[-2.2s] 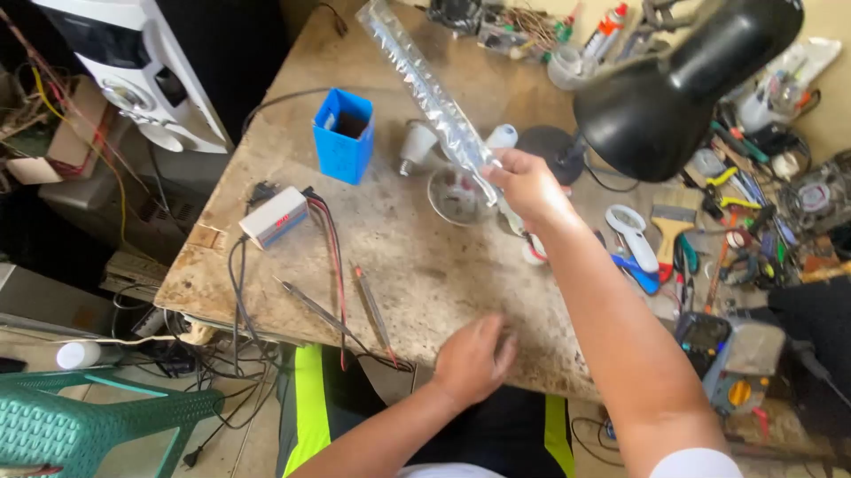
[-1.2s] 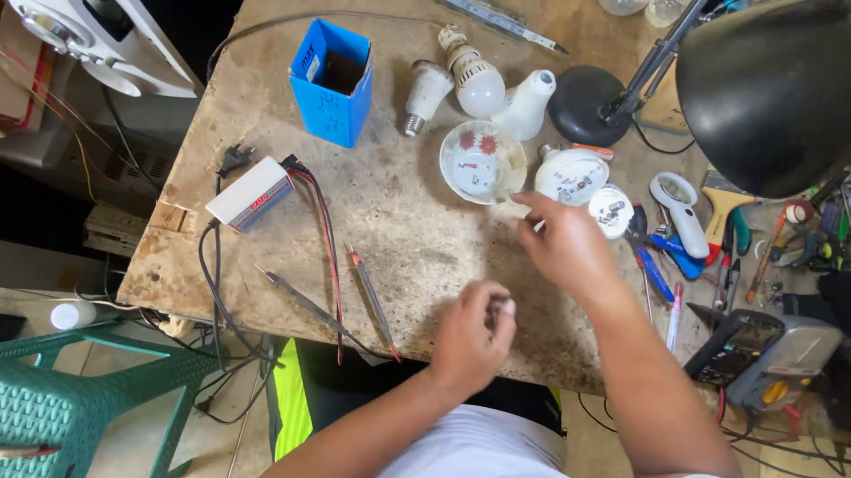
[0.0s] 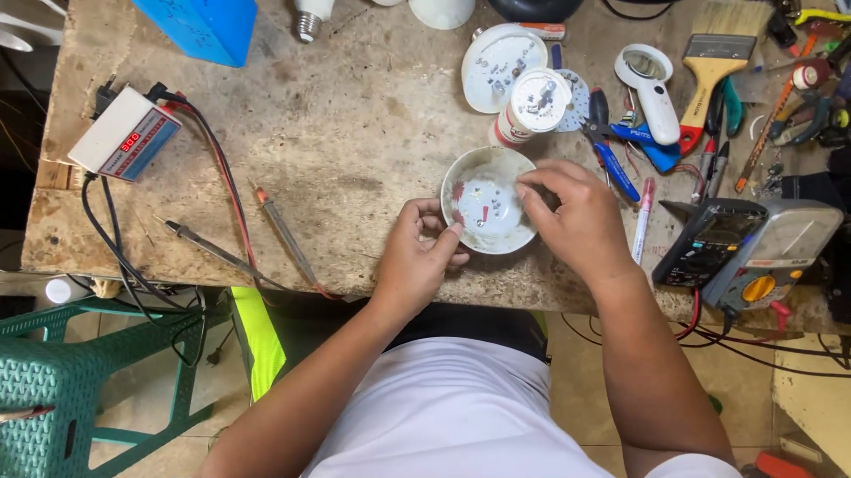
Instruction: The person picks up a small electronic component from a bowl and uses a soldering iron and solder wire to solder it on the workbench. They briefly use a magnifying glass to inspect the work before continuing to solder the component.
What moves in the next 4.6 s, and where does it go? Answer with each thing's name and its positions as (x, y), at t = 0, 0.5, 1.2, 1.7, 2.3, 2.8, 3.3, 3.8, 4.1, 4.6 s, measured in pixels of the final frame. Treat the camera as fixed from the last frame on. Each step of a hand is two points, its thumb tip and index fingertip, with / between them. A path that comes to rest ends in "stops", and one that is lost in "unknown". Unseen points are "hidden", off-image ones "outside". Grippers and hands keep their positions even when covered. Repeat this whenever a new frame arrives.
white bowl with red flower pattern: (491, 200) (501, 201) (492, 200) (491, 198) (489, 204) (480, 202) (467, 189) (460, 185) stops
left hand: (454, 227)/(440, 206) (463, 224)/(447, 206) (465, 229)/(451, 207) (469, 231)/(454, 210) (448, 226)/(444, 197) (447, 229)/(438, 198) (436, 222)/(421, 194) stops
right hand: (525, 190)/(520, 181) (529, 205)/(524, 195) (506, 206)/(498, 200) (495, 213)/(488, 209) (514, 220)/(508, 213) (494, 215)/(491, 212) (491, 217)/(481, 206) (470, 221)/(458, 213) (467, 214)/(452, 198) (477, 210)/(458, 201)

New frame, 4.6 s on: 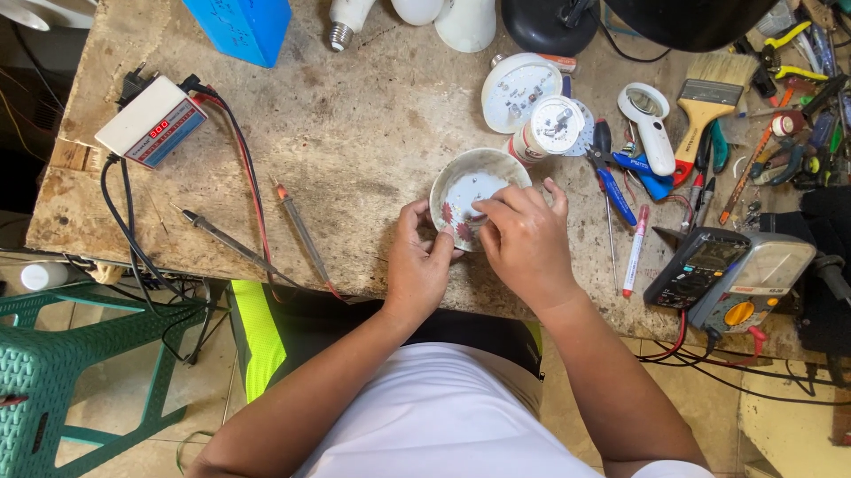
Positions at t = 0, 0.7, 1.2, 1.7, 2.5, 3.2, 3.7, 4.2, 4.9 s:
white bowl with red flower pattern: (479, 197) (482, 200) (483, 200) (486, 196) (486, 193) (488, 194) (488, 193) (489, 192) (474, 179)
left hand: (448, 228)/(435, 201) (450, 231)/(438, 202) (453, 231)/(438, 204) (453, 226)/(441, 198) (451, 225)/(440, 196) (451, 226)/(439, 197) (452, 225)/(441, 197) (453, 227)/(441, 198) (442, 215)/(426, 186)
right hand: (491, 221)/(474, 211) (495, 227)/(483, 220) (503, 229)/(492, 218) (499, 231)/(488, 217) (495, 228)/(475, 219) (495, 227)/(482, 222) (501, 225)/(492, 217) (493, 229)/(475, 212) (476, 222)/(452, 199)

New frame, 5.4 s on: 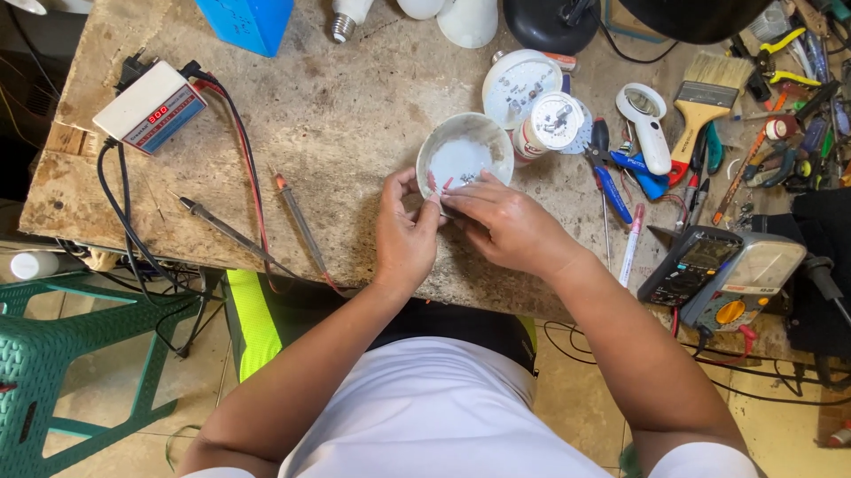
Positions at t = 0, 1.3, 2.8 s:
white bowl with red flower pattern: (464, 161) (417, 135) (408, 109)
left hand: (435, 198)/(417, 167) (389, 173)/(369, 147) (381, 152)/(362, 138)
right hand: (462, 225)/(443, 203) (426, 223)/(422, 221) (508, 232)/(504, 221)

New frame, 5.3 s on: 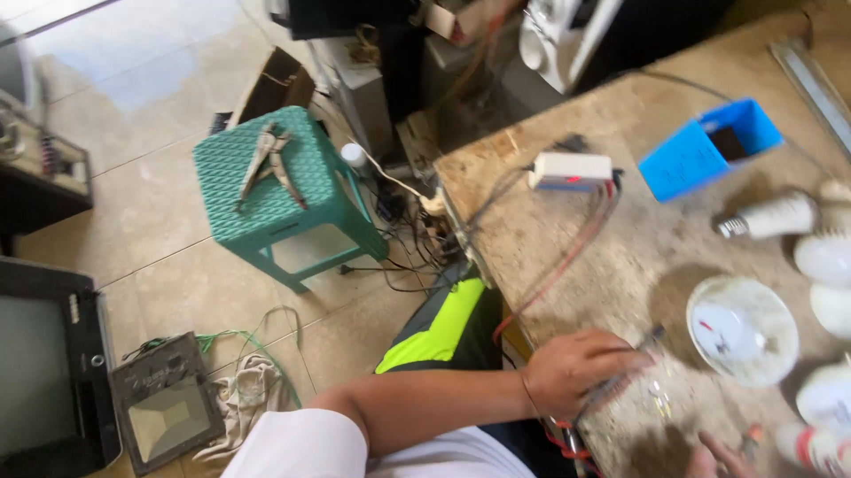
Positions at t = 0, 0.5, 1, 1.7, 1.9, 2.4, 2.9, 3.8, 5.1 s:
black test probe: (622, 372) (632, 354) (640, 366) (643, 370) (643, 371) (648, 405) (657, 410) (661, 389) (659, 396)
red-tipped test probe: (747, 447) (700, 438) (724, 431) (697, 408) (725, 450) outside outside (727, 474) outside
left hand: (630, 380)/(653, 363) (649, 360)/(671, 354) (656, 374)/(682, 371) (658, 376)/(683, 374) (659, 377)/(686, 374) (656, 418)/(686, 416) (657, 425)/(696, 425) (679, 401)/(693, 385) (673, 409)/(676, 395)
right hand: (699, 462)/(704, 441) (680, 423)/(692, 425) (694, 396)/(724, 418) (671, 389)/(689, 406) (698, 423)/(715, 434) (703, 454)/(707, 470) (702, 454)/(709, 472) (706, 440)/(718, 462) (714, 477)/outside

